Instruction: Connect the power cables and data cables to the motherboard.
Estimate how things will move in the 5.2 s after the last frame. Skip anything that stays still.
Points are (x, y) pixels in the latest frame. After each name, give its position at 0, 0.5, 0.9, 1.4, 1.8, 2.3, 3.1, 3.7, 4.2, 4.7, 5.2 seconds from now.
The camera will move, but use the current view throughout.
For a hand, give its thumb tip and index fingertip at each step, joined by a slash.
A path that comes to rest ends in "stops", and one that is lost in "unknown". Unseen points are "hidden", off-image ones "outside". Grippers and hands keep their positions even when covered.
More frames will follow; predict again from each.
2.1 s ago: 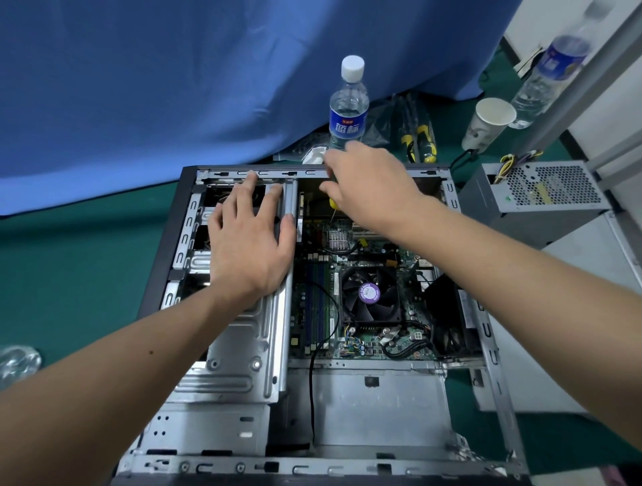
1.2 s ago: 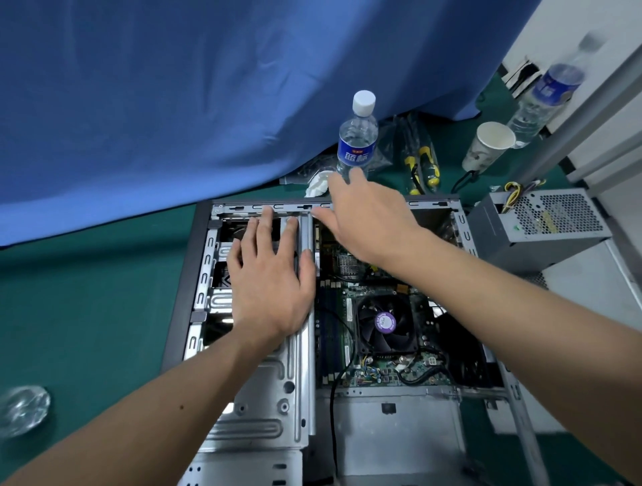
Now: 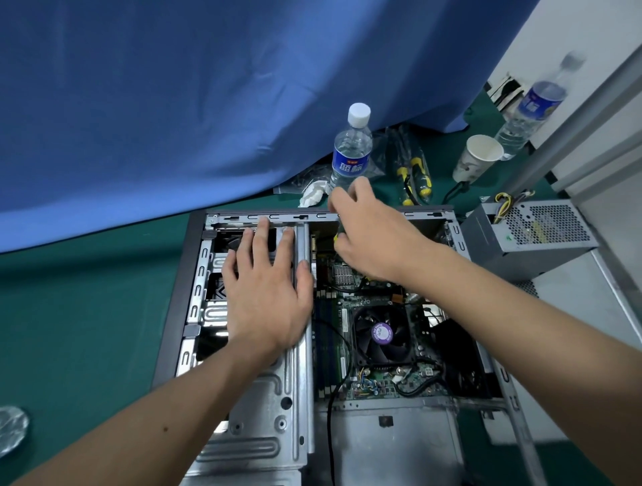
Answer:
green and yellow screwdriver: (338, 240) (342, 240) (346, 239) (342, 241) (344, 243) (352, 240) (414, 308) (420, 366) (268, 337) (274, 329) (268, 316)
left hand: (301, 260)/(285, 228) (301, 260)/(285, 228) (301, 260)/(285, 228) (300, 259)/(284, 228) (301, 260)/(285, 228) (301, 260)/(285, 229) (298, 260)/(283, 234) (451, 384)/(451, 415) (282, 332)/(265, 377) (302, 341)/(258, 319) (331, 341)/(313, 280)
right hand: (336, 226)/(338, 210) (335, 231)/(342, 218) (336, 217)/(350, 213) (332, 213)/(353, 212) (333, 215)/(350, 211) (350, 220)/(368, 211) (456, 311)/(446, 315) (519, 451)/(495, 409) (517, 439)/(521, 356) (501, 441)/(520, 354) (495, 411)/(498, 355)

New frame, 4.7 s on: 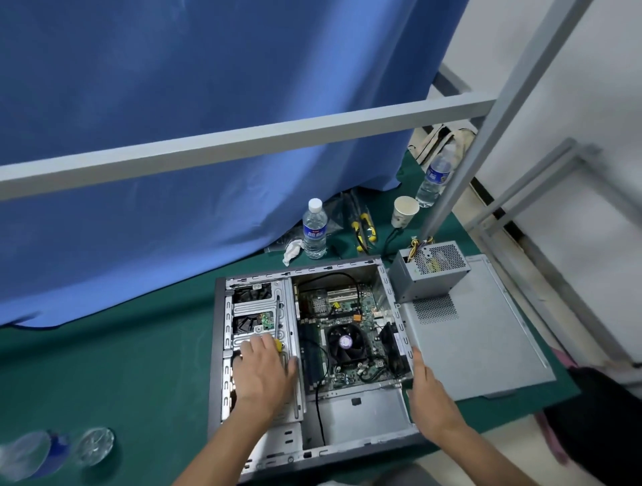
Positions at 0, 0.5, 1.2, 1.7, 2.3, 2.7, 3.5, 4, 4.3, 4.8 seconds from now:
green and yellow screwdriver: (278, 346) (273, 339) (278, 331) stops
thin silver metal tool: hidden hidden hidden hidden hidden hidden hidden hidden (420, 329) (410, 338)
left hand: (295, 349)/(268, 341) (312, 348)/(298, 314) (316, 345)/(309, 349) (317, 346)/(310, 351) (320, 347)/(311, 357) (320, 350)/(311, 360) (321, 347)/(314, 363) (307, 336)/(303, 325) (304, 338)/(302, 328) (363, 334)/(362, 317)
right hand: (412, 393)/(419, 342) (402, 374)/(410, 344) (413, 359)/(406, 362) (415, 351)/(407, 356) (421, 345)/(411, 350) (424, 345)/(409, 349) (408, 337)/(392, 332) (400, 338)/(391, 334) (412, 333)/(409, 334) (384, 320)/(377, 321)

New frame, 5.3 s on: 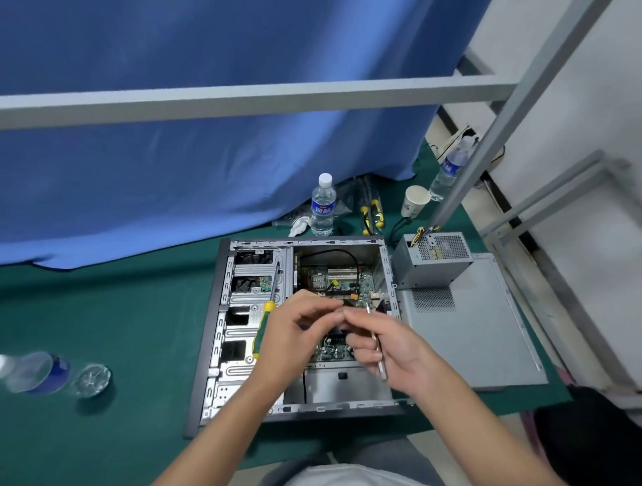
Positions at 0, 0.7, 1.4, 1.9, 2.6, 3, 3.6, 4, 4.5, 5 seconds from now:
thin silver metal tool: (376, 341) (381, 334) (367, 322) (343, 305) (350, 328) (340, 321) (357, 344) (354, 357) (336, 369) hidden
small screw: hidden (338, 316) (322, 289) (326, 294) (321, 306) (329, 315) hidden hidden hidden hidden
left hand: (340, 316)/(343, 302) (342, 320)/(342, 315) (321, 298)/(327, 291) (323, 300)/(326, 288) (318, 312)/(324, 303) (327, 317)/(333, 315) (326, 344)/(327, 340) (279, 314)/(271, 293) (275, 321)/(268, 291) (275, 322)/(270, 291)
right hand: (343, 318)/(334, 317) (337, 321)/(337, 322) (340, 299)/(329, 306) (346, 307)/(335, 296) (337, 317)/(325, 312) (339, 323)/(335, 309) (333, 344)/(317, 327) (340, 354)/(330, 345) (327, 365)/(318, 361) (309, 345)/(310, 349)

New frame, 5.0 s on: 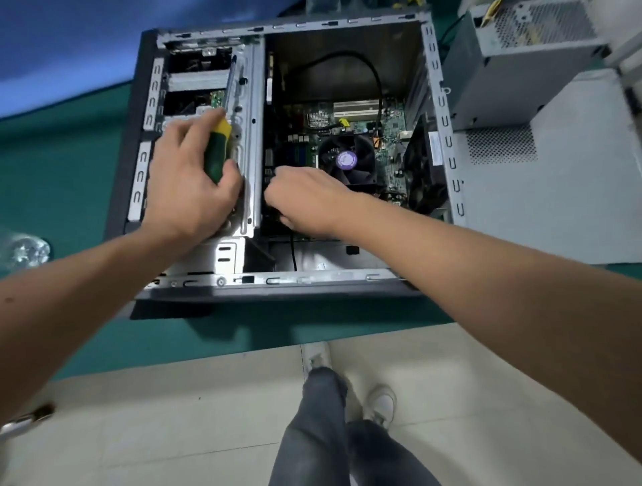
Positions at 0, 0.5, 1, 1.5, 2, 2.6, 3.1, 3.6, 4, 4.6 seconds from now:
right hand: (295, 205)/(295, 210) (287, 213)/(283, 214) (265, 213)/(263, 214) (263, 219)/(275, 217) (260, 208)/(265, 211) (262, 199)/(260, 202) (264, 201)/(264, 208) (258, 203)/(252, 203) (258, 211)/(255, 210) (255, 204)/(244, 203)

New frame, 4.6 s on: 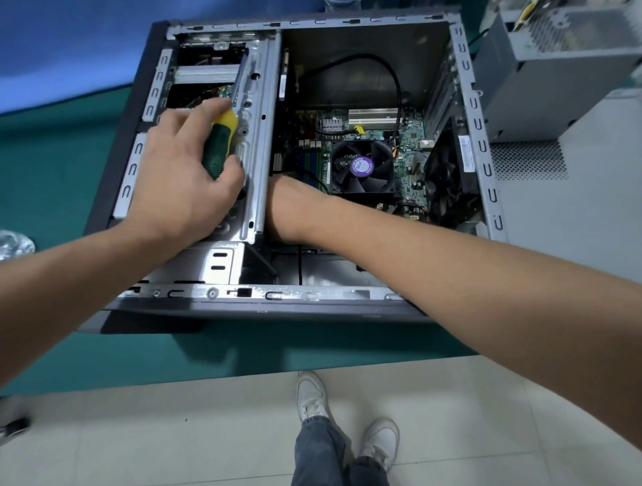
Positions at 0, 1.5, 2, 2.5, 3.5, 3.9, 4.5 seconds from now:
thin silver metal tool: hidden hidden (464, 207) (482, 233) hidden hidden hidden
left hand: (233, 154)/(225, 96) (233, 161)/(224, 106) (229, 161)/(223, 113) (232, 144)/(223, 104) (243, 147)/(230, 108) (212, 49)/(199, 23) (218, 48)/(212, 23)
right hand: (259, 207)/(248, 205) (295, 212)/(298, 215) (439, 183)/(432, 180) (482, 207)/(475, 208) (433, 125)/(488, 82) (425, 122)/(484, 76) (412, 118)/(380, 112)

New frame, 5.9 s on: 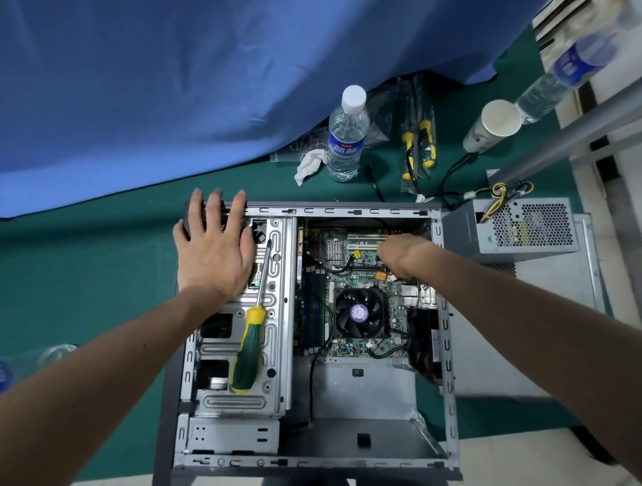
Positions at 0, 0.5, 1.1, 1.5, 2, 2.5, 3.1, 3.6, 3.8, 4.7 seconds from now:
right hand: (402, 258)/(393, 263) (402, 256)/(388, 259) (400, 255)/(388, 261) (403, 257)/(390, 263) (398, 261)/(388, 268) (400, 263)/(387, 269) (399, 262)/(389, 269) (396, 265)/(383, 270) (394, 264)/(383, 273) (392, 267)/(389, 269)

